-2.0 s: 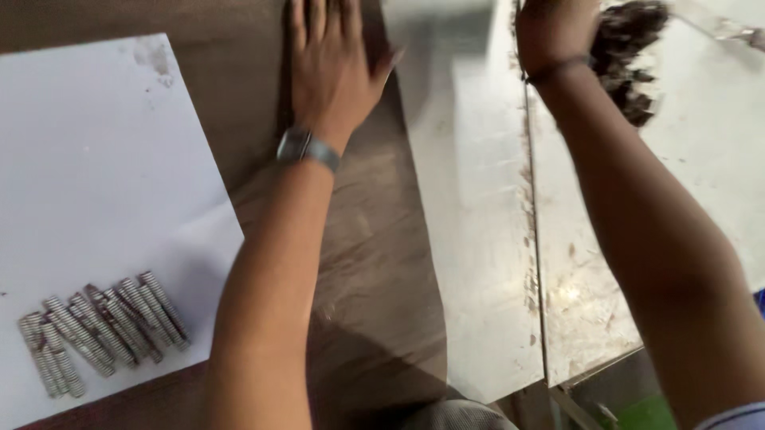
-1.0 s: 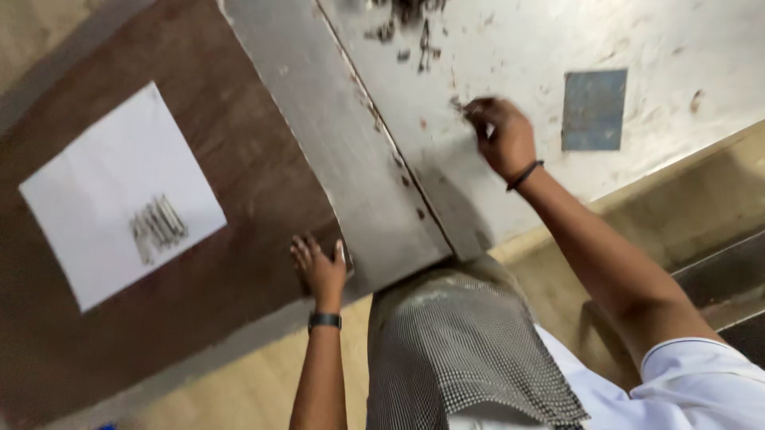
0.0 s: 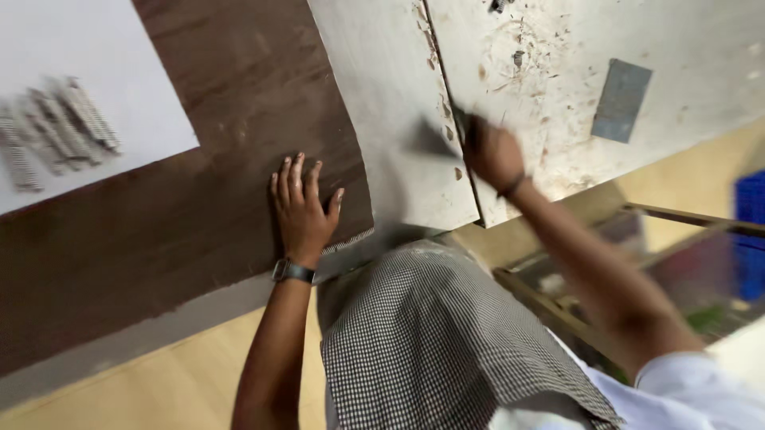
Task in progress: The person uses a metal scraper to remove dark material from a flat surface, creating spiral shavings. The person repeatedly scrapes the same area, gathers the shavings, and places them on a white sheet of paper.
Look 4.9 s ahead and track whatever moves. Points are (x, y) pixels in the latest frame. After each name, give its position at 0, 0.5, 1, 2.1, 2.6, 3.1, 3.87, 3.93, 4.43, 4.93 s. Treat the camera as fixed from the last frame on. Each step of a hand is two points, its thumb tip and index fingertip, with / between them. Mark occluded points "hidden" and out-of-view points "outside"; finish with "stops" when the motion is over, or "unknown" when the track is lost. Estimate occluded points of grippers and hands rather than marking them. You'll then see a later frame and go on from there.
silver metal scraper: (461, 127) (460, 93) (445, 17) (434, 147) (412, 180) (353, 210) (336, 239) (330, 253) (362, 226) (347, 237)
dark blue-grey scraper: (622, 100) (622, 100) (622, 100) (622, 100) (618, 105) (602, 185) (622, 102) (638, 131) (562, 109) (530, 75)
left hand: (340, 188)/(316, 161) (353, 204)/(344, 180) (357, 207)/(353, 190) (407, 104)/(467, 105) (383, 129)/(444, 127) (315, 169)/(377, 156) (286, 208)/(353, 181) (276, 227)/(341, 195) (319, 193)/(384, 170) (300, 204)/(365, 183)
right hand: (466, 135)/(468, 121) (457, 108)/(456, 105) (451, 19)/(453, 18) (462, 184)/(462, 153) (611, 100)/(630, 65) (584, 200)/(563, 184) (608, 101)/(585, 96) (623, 137)/(603, 125) (519, 122)/(518, 105) (517, 54)/(546, 48)

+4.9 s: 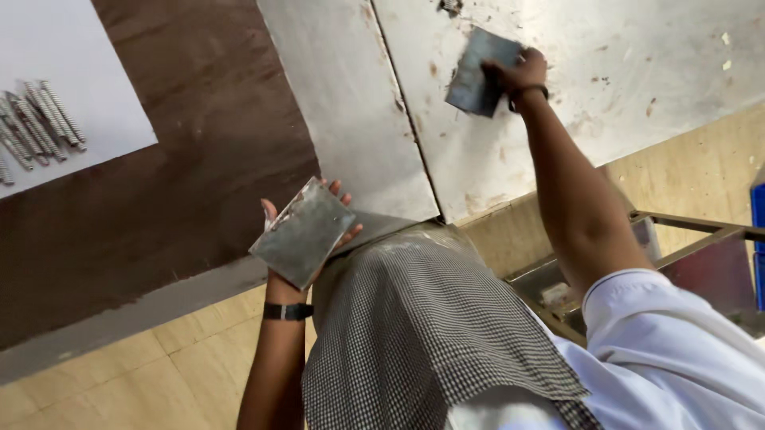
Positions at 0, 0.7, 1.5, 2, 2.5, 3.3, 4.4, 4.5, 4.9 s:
silver metal scraper: (304, 233) (376, 136) (425, 135) (410, 154) (340, 177) (333, 209) (329, 198) (347, 207) (355, 228)
dark blue-grey scraper: (483, 72) (451, 164) (539, 111) (497, 61) (566, 137) hidden (511, 68) stops
left hand: (256, 201)/(321, 180) (333, 86)/(391, 87) (405, 143)/(407, 144) (390, 176)/(384, 177) (326, 205)/(322, 204) (328, 249)/(327, 242) (319, 227)/(317, 215) (331, 226)/(333, 225) (331, 245)/(315, 221)
right hand: (474, 54)/(505, 46) (433, 177)/(428, 143) (521, 132)/(516, 113) (495, 72)/(504, 63) (558, 127)/(583, 122) outside (359, 234)/(397, 173) (357, 250)/(353, 206) (381, 239)/(363, 219)

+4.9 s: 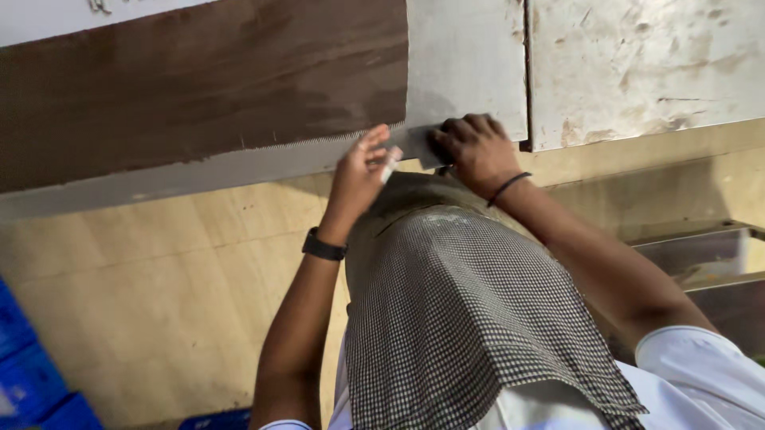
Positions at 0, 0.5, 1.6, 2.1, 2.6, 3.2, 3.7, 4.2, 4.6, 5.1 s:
silver metal scraper: (424, 142) (438, 136) (385, 144) (614, 60) (368, 112) (318, 144) (352, 113) (519, 0) (480, 55) (357, 120)
dark blue-grey scraper: outside outside outside outside outside outside outside (600, 51) outside (630, 38)
left hand: (396, 153)/(383, 126) (424, 176)/(410, 140) (379, 166)/(363, 143) (377, 152)/(379, 140) (308, 72)/(394, 52) (254, 103)/(343, 77) (305, 60)/(373, 52) outside outside (322, 57)/(374, 43)
right hand: (450, 161)/(436, 134) (434, 162)/(427, 131) (410, 148)/(403, 128) (611, 55)/(623, 43) (536, 37)/outside outside (638, 21)/(630, 3) (544, 95)/(563, 26) outside (405, 181)/(403, 101)

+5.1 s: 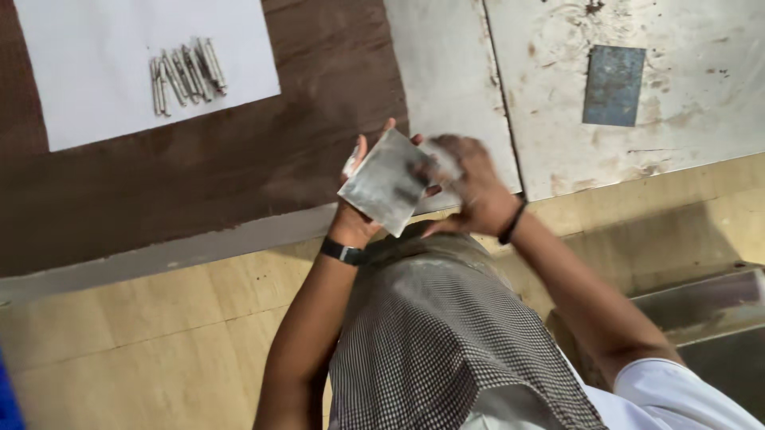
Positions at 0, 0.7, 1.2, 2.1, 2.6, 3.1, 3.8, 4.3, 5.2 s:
silver metal scraper: (388, 182) (431, 204) (428, 200) (409, 195) (412, 193) (428, 182) (406, 177) (404, 165) (403, 176)
left hand: (360, 137)/(400, 125) (416, 244)/(399, 202) (408, 223)/(407, 199) (392, 210)/(394, 189) (396, 174)/(391, 165) (421, 205)/(411, 179) (388, 193)/(391, 173) (370, 160)/(381, 140) (385, 193)/(388, 171)
right hand: (432, 229)/(427, 164) (437, 219)/(426, 197) (432, 209)/(419, 194) (413, 200)/(403, 185) (422, 195)/(410, 184) (436, 183)/(428, 174) (414, 184)/(403, 168) (415, 164)/(405, 157) (410, 187)/(403, 171)

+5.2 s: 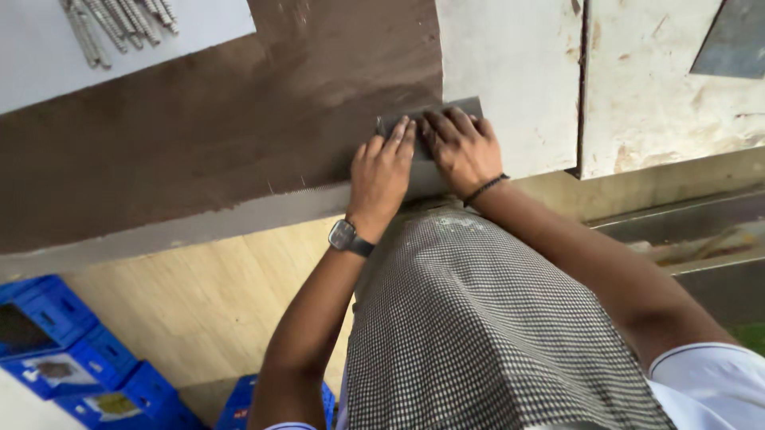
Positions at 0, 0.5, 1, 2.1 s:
silver metal scraper: (428, 129) (431, 113) (429, 117) (529, 109)
left hand: (406, 153)/(410, 123) (409, 136)/(413, 107) (406, 87)/(404, 73) (405, 86)/(412, 84)
right hand: (437, 143)/(428, 120) (438, 124)/(425, 99) (446, 127)/(427, 106) (527, 119)/(543, 111)

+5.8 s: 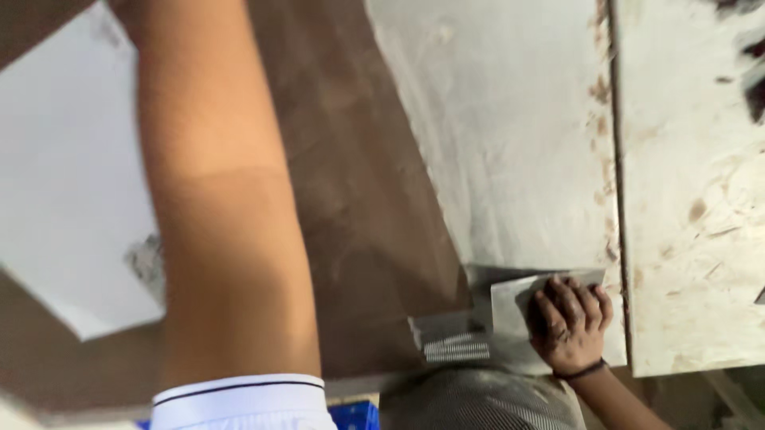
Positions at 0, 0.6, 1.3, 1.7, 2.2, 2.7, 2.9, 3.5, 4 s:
silver metal scraper: (544, 308) (529, 276) (446, 304) (493, 303) (474, 285) (466, 289) (459, 300) (471, 349) (434, 327)
right hand: (537, 308)/(538, 288) (533, 287)/(533, 263) (451, 309)/(454, 295) (519, 306)/(499, 288) (491, 292)/(472, 273) (475, 301)/(460, 280) (477, 294)/(460, 277) (499, 362)/(495, 349) (733, 172)/outside

